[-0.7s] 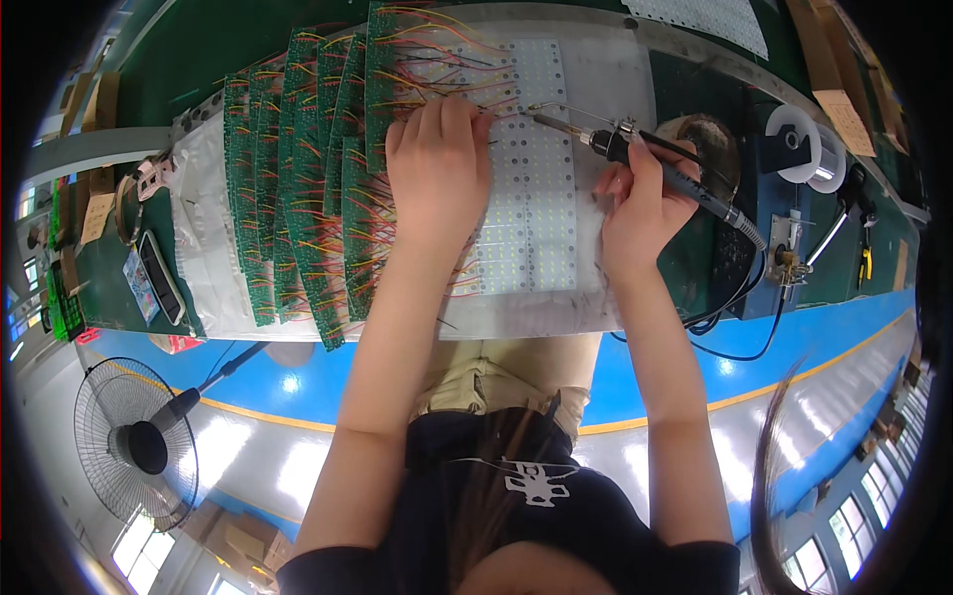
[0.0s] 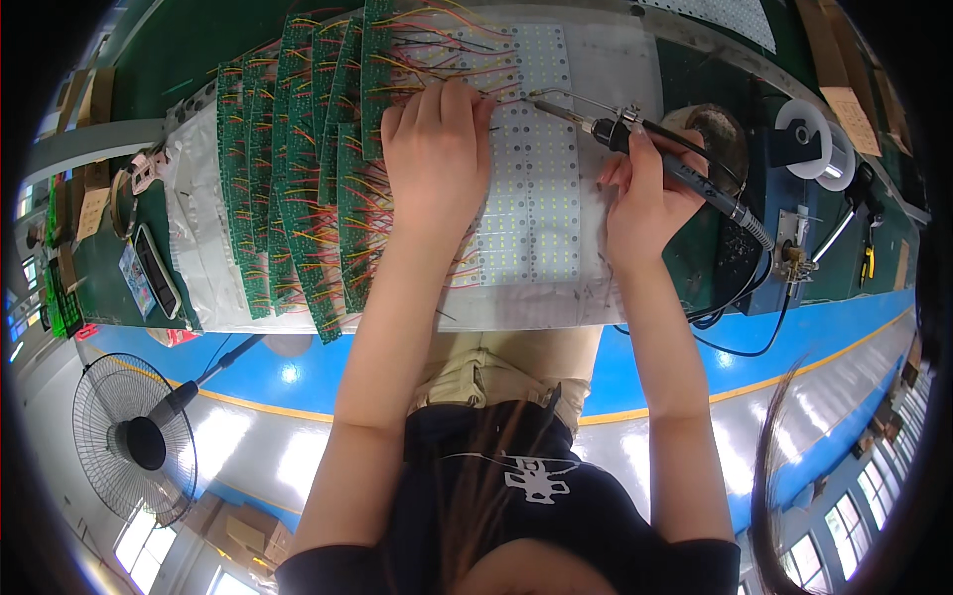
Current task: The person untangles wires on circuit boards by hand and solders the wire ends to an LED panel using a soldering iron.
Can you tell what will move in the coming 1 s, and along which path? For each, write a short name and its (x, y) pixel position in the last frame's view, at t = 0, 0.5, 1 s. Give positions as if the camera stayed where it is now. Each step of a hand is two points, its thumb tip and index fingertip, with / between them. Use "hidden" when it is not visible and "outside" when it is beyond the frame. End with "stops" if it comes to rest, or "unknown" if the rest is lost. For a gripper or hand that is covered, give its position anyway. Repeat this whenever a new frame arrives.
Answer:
right hand: (634, 134)/(631, 141) (642, 136)/(640, 144) (650, 136)/(652, 142)

